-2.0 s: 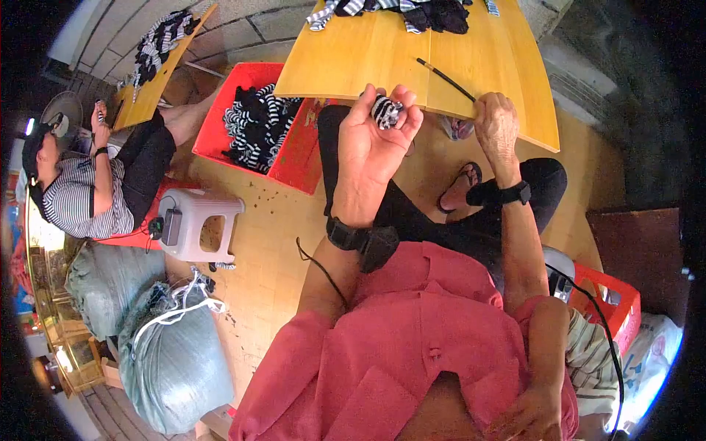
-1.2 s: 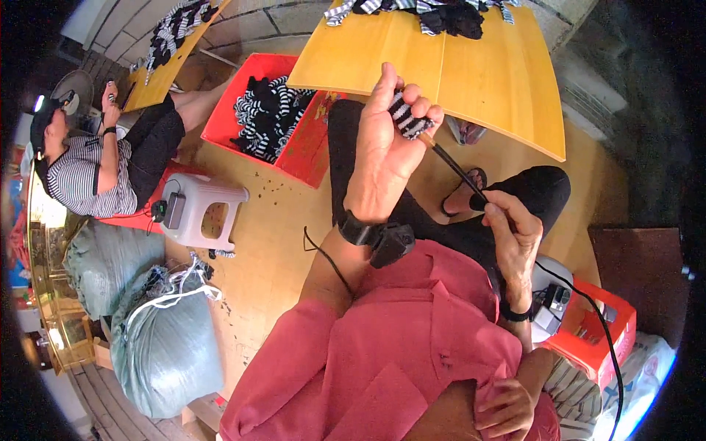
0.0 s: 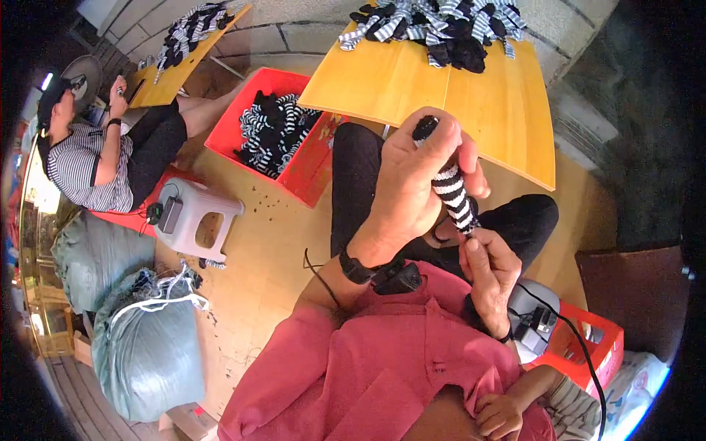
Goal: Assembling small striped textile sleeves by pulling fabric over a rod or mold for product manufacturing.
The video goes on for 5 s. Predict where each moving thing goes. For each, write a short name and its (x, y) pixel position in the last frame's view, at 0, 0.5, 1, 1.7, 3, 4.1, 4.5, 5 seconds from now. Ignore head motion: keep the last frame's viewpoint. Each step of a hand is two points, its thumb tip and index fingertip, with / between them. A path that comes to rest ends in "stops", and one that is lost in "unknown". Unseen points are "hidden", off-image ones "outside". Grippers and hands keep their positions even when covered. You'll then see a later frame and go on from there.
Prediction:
black and white striped fabric sleeve: (447, 182) (435, 174) (434, 186) (434, 192) (446, 193) (414, 191) (438, 209) (452, 214)
thin black rod with gold band: (468, 224) (469, 228) (468, 236) (467, 246) hidden (463, 237) hidden hidden
left hand: (447, 120)/(455, 133) (402, 76)/(429, 104) (455, 141)/(454, 143) (448, 160)/(465, 143) (473, 162)/(482, 144) (344, 97)/(380, 139) (412, 125)/(415, 184) (477, 178)/(473, 199)
right hand: (471, 243)/(466, 239) (484, 248)/(479, 238) (462, 250)/(455, 246) (472, 254)/(466, 252) (475, 260)/(476, 255) (472, 251)/(469, 244) (482, 257)/(479, 250) (473, 257)/(464, 257)

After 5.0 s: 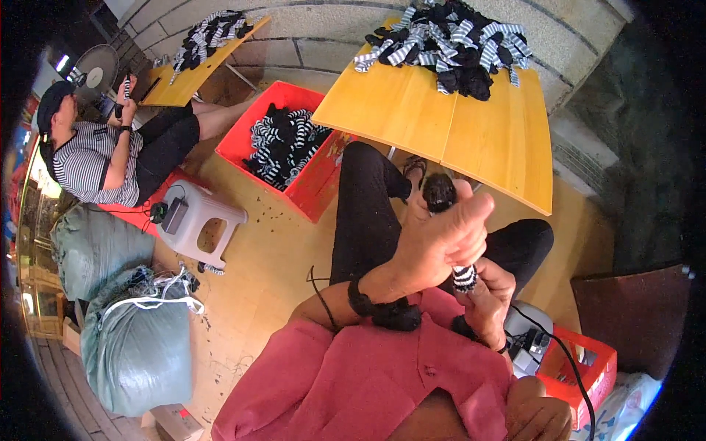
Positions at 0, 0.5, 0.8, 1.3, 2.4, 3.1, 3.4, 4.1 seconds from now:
black and white striped fabric sleeve: (452, 232) (439, 226) (454, 242) (462, 238) (489, 231) (487, 236) (488, 238) (482, 257)
left hand: (476, 201)/(471, 219) (453, 175)/(446, 197) (483, 215)/(464, 243) (435, 137)/(445, 188) (520, 207)/(501, 224) (486, 182)/(489, 199) (494, 188)/(492, 218) (461, 168)/(471, 210)
right hand: (469, 275)/(461, 275) (470, 275)/(466, 272) (476, 278)/(471, 273) (481, 278)/(480, 270) (491, 293)/(491, 287) (483, 293)/(478, 291) (484, 290)/(486, 286) (482, 296)/(481, 293)

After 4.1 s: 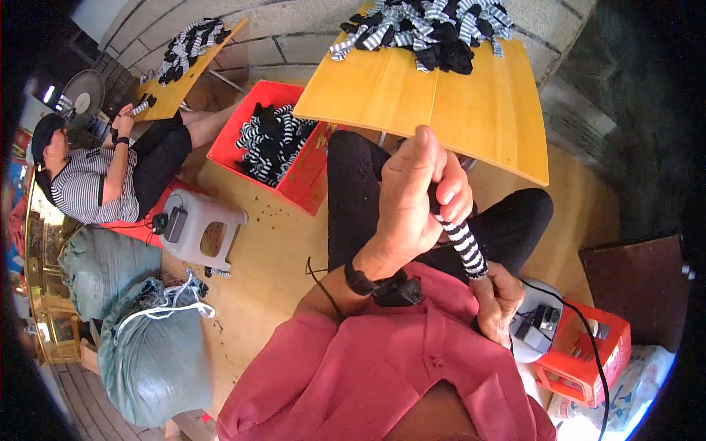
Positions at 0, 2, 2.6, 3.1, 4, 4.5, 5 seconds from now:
black and white striped fabric sleeve: (458, 232) (461, 202) (461, 199) (441, 205) (457, 199) (424, 184) (457, 189)
left hand: (422, 140)/(441, 183) (477, 190)/(480, 203) (466, 189)/(478, 202) (424, 157)/(452, 153) (468, 192)/(480, 200) (394, 139)/(422, 131) (432, 177)/(430, 164)
right hand: (477, 274)/(475, 270) (467, 258)/(462, 257) (463, 252)/(465, 225) (468, 253)/(471, 228) (458, 249)/(467, 222) (458, 251)/(459, 232) (469, 251)/(467, 225)

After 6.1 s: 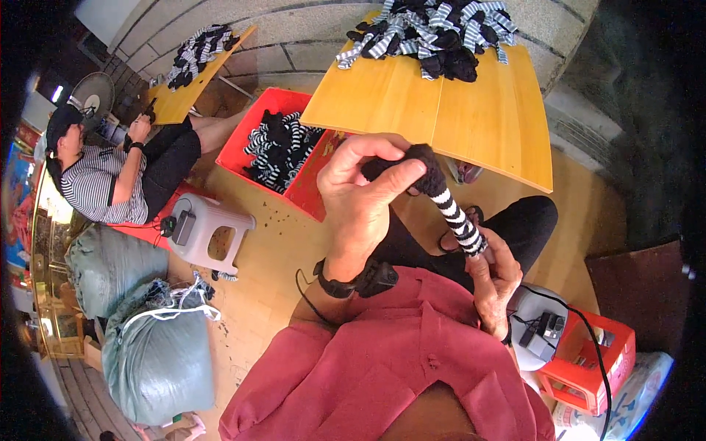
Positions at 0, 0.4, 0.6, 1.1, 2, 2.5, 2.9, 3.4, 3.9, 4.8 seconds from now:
black and white striped fabric sleeve: (439, 194) (450, 203) (455, 202) (462, 205) (444, 198) (458, 216) (467, 207) (442, 210) (461, 211) (454, 218)
left hand: (416, 169)/(396, 155) (432, 181)/(417, 158) (433, 188)/(417, 174) (448, 205)/(439, 198) (422, 179)/(432, 156) (446, 202)/(452, 192) (452, 199)/(458, 181) (438, 171)/(456, 160) (484, 221)/(488, 229) (462, 189)/(464, 193)
right hand: (474, 256)/(479, 231) (474, 253)/(479, 233) (474, 253)/(482, 233) (469, 264)/(463, 242) (468, 258)/(476, 239) (468, 264)/(470, 235) (466, 261)/(476, 229) (465, 260)/(473, 232) (468, 260)/(467, 227) (459, 261)/(450, 231)

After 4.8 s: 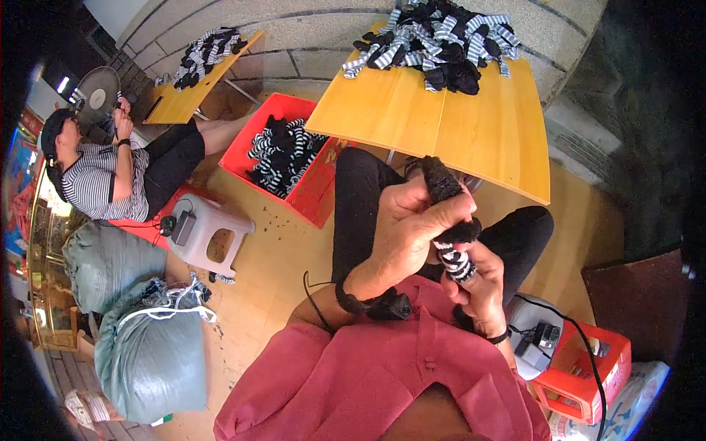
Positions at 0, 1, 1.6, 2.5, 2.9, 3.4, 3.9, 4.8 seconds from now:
black and white striped fabric sleeve: (452, 226) (447, 225) (443, 219) (367, 171) (411, 190) (436, 206) (434, 203) (432, 165)
thin black rod with gold band: hidden hidden hidden (487, 245) (551, 226) (518, 163) (503, 140) (491, 118)
left hand: (461, 199)/(462, 202) (447, 195)/(444, 167) (430, 179)/(440, 164) (341, 145)/(329, 133) (398, 161)/(388, 142) (407, 167)/(411, 158) (437, 194)/(434, 178) (389, 202)/(399, 202)
right hand: (456, 269)/(449, 240) (456, 267)/(455, 234) (456, 261)/(451, 233) (498, 269)/(498, 269) (488, 210)/(482, 197) (478, 184)/(470, 188) (466, 172)/(457, 176) (468, 137)/(461, 144)

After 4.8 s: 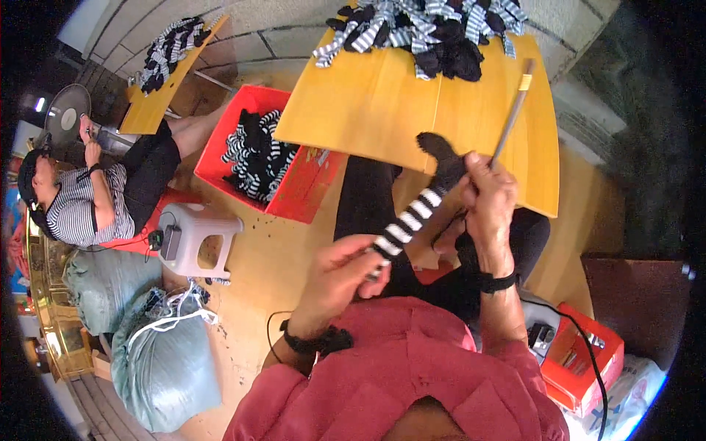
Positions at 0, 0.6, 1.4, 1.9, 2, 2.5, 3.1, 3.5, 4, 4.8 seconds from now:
thin black rod with gold band: (505, 130) (450, 76) (420, 83) (441, 105) (456, 105) (465, 147) (471, 158) (475, 148) (481, 157) (481, 157)
black and white striped fabric sleeve: hidden (423, 59) (422, 69) (444, 187) (447, 197) (407, 193) (406, 203) (406, 205) (396, 207) (471, 265)
left hand: (374, 255)/(387, 250) (243, 151)/(243, 144) (285, 185)/(291, 178) (434, 187)/(424, 130) (442, 198)/(448, 161) (406, 188)/(416, 163) (401, 197)/(402, 165) (398, 198)/(401, 166) (390, 196)/(392, 165) (452, 267)/(453, 257)
right hand: (475, 155)/(465, 161) (449, 88)/(453, 94) (438, 96)/(451, 96) (464, 154)/(469, 178) (465, 159)/(466, 185) (467, 187)/(465, 199) (480, 186)/(481, 183) (487, 161)/(490, 162) (463, 212)/(460, 208) (460, 264)/(458, 261)

